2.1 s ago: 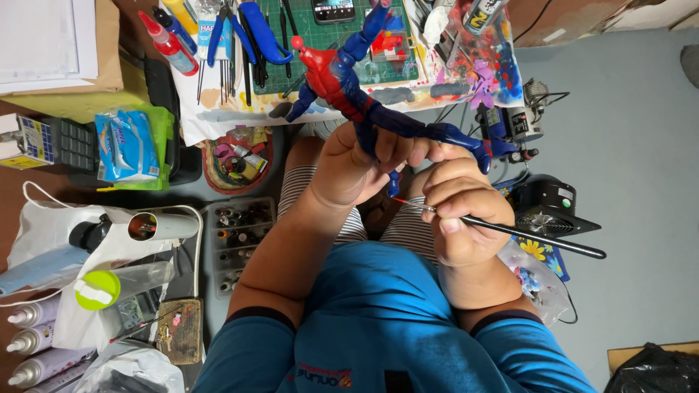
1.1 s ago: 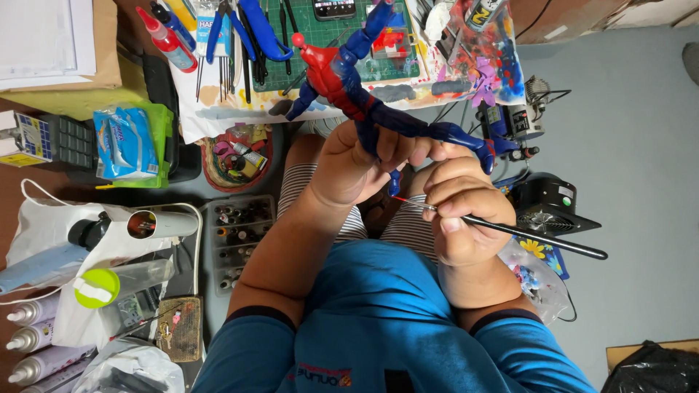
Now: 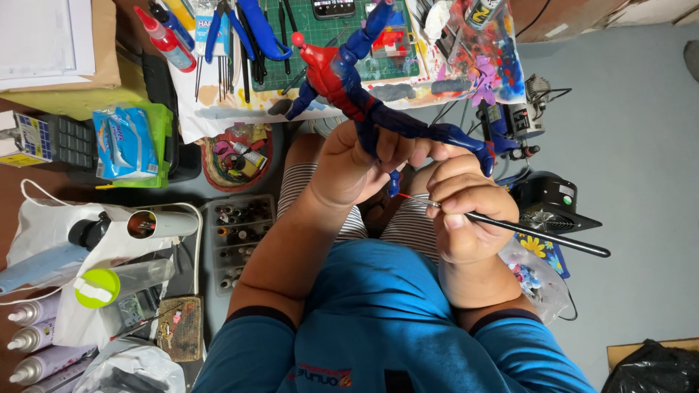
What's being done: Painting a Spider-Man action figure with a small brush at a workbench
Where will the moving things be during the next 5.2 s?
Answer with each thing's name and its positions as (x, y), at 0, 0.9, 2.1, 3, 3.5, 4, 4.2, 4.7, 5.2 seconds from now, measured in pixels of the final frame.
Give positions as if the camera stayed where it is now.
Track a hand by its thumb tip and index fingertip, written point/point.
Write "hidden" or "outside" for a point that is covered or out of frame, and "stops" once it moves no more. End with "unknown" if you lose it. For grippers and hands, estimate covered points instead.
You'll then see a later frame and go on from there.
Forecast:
red and blue Spider-Man action figure: (358, 105) (361, 101) (360, 102) (386, 94) (393, 95) (346, 37) (333, 23) (337, 7) (342, 15)
small black-handled paintbrush: (507, 225) (507, 222) (505, 221) (516, 207) (514, 206) (506, 178) (494, 185) (501, 199) (491, 209)
left hand: (369, 146)/(392, 159) (365, 144)/(390, 155) (364, 145)/(389, 159) (381, 130)/(404, 147) (395, 133)/(412, 144) (360, 79)/(366, 87) (343, 57)/(351, 62) (344, 48)/(350, 47) (350, 54)/(354, 59)
right hand: (444, 211)/(447, 209) (443, 213)/(447, 210) (443, 209)/(445, 206) (463, 201)/(459, 195) (457, 197)/(453, 193) (471, 173)/(469, 169) (471, 178)/(468, 176) (478, 183)/(475, 177) (474, 185)/(468, 176)

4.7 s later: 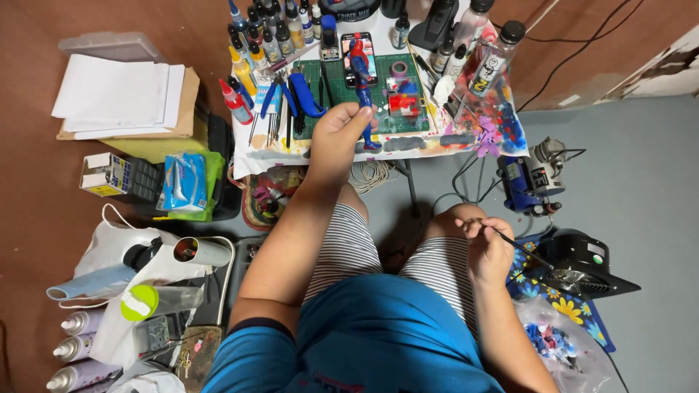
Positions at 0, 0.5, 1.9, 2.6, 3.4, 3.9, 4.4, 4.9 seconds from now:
red and blue Spider-Man action figure: (362, 80) (365, 85) (406, 137) (433, 142) (432, 141) (435, 133) (401, 122) (375, 118)
small black-handled paintbrush: (511, 242) (501, 251) (498, 204) (486, 187) (476, 187) (481, 188) (512, 225) (458, 250)
left hand: (366, 108)/(371, 108) (370, 112)/(373, 117) (395, 168)/(404, 177) (422, 172)/(418, 159) (425, 163)/(423, 162) (426, 163)/(425, 158) (404, 156)/(406, 163) (384, 150)/(392, 151)
right hand: (488, 227)/(485, 221) (484, 228)/(478, 219) (450, 175)/(475, 170) (440, 169)/(464, 167) (431, 166)/(460, 169) (438, 160)/(467, 162) (488, 189)/(502, 191) (443, 231)/(451, 232)

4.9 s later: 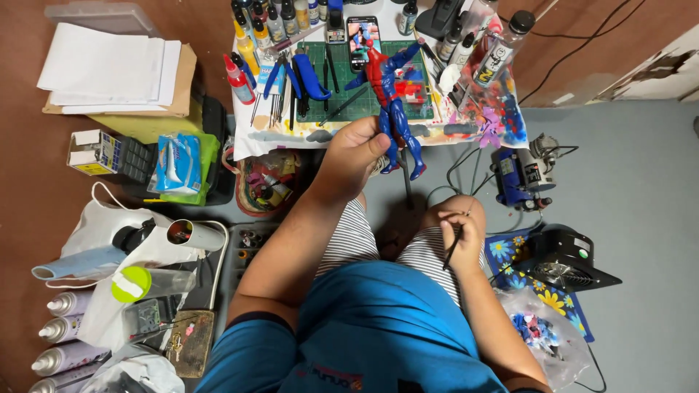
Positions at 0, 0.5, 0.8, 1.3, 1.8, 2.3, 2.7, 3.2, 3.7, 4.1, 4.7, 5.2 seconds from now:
red and blue Spider-Man action figure: (389, 96) (366, 80) (360, 73) (362, 91) (359, 87) (352, 77) (346, 65) (331, 60) (336, 61) (347, 67) (334, 58) (336, 72)
left hand: (396, 130)/(403, 131) (372, 117)/(383, 119) (361, 116)/(375, 117) (371, 130)/(380, 124) (364, 115)/(379, 112) (366, 101)/(381, 98) (368, 102)/(377, 87) (350, 100)/(361, 87) (360, 102)/(360, 93) (375, 94)/(362, 96) (352, 82)/(353, 90) (338, 83)/(352, 89)

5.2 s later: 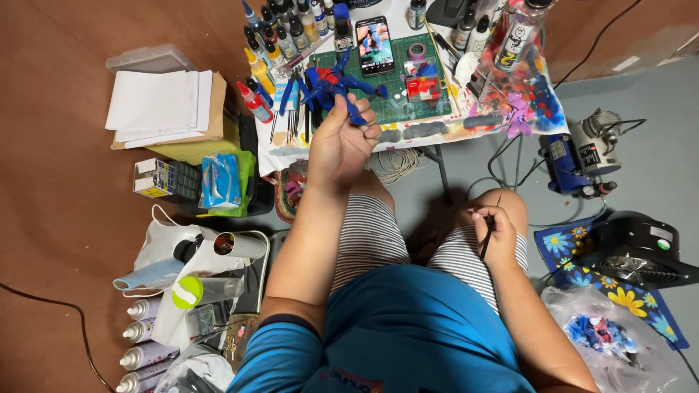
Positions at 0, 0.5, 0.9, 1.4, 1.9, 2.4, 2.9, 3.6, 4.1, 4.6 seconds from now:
red and blue Spider-Man action figure: (336, 85) (335, 87) (335, 91) (332, 91) (335, 96) (366, 72) (368, 71) (373, 71) (414, 88) (426, 89)
small black-handled paintbrush: (489, 228) (518, 228) (486, 108) (455, 92) (474, 95) (479, 108) (456, 111) (474, 103) (478, 126) (478, 142)
left hand: (339, 95)/(354, 99) (342, 101)/(355, 105) (355, 111)/(361, 110) (354, 110)/(359, 113) (367, 113)/(359, 112) (390, 81)/(378, 90) (390, 82)/(383, 89) (394, 85)/(389, 84) (414, 110)/(403, 117) (411, 101)/(412, 92)
right hand: (471, 210)/(477, 208) (514, 201)/(483, 194) (465, 102)/(464, 95) (438, 92)/(438, 88) (454, 91)/(457, 88) (462, 98)/(467, 96) (443, 105)/(448, 104) (464, 98)/(465, 95) (439, 117)/(454, 102) (433, 129)/(459, 126)

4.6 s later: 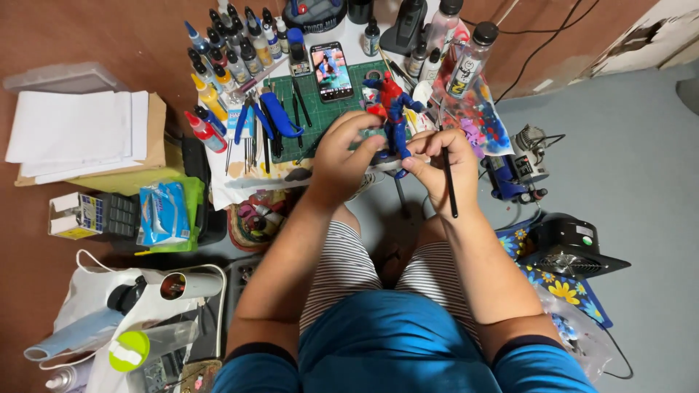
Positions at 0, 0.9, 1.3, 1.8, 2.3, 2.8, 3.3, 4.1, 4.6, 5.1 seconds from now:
red and blue Spider-Man action figure: (395, 122) (335, 78) (335, 79) (341, 84) (346, 87) stops
small black-handled paintbrush: (448, 172) (419, 154) (402, 141) stops
left hand: (382, 134)/(382, 125) (346, 100)/(356, 103) (341, 99)/(352, 99) (345, 102)/(354, 101) stops
right hand: (404, 160)/(429, 157) (410, 141)/(409, 131) (384, 131)/(391, 130) (377, 133)/(381, 135) stops

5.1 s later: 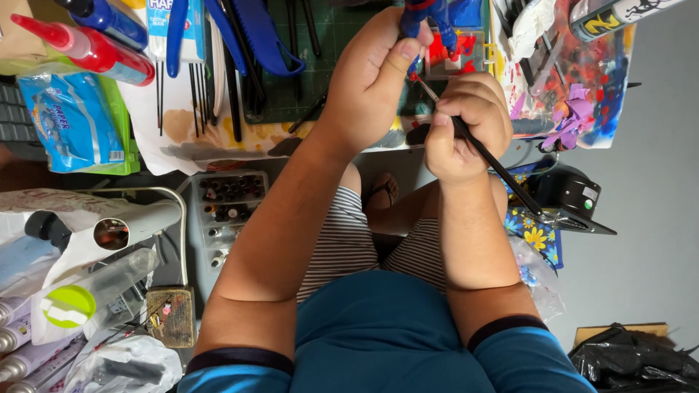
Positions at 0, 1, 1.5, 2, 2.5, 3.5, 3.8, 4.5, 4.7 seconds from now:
left hand: (411, 39)/(427, 42) (412, 38)/(426, 44) (413, 39)/(427, 42) (413, 38)/(426, 43) (414, 39)/(426, 46) (402, 35)/(425, 34) (403, 34)/(425, 34) (397, 30)/(419, 46) (399, 28)/(418, 49)

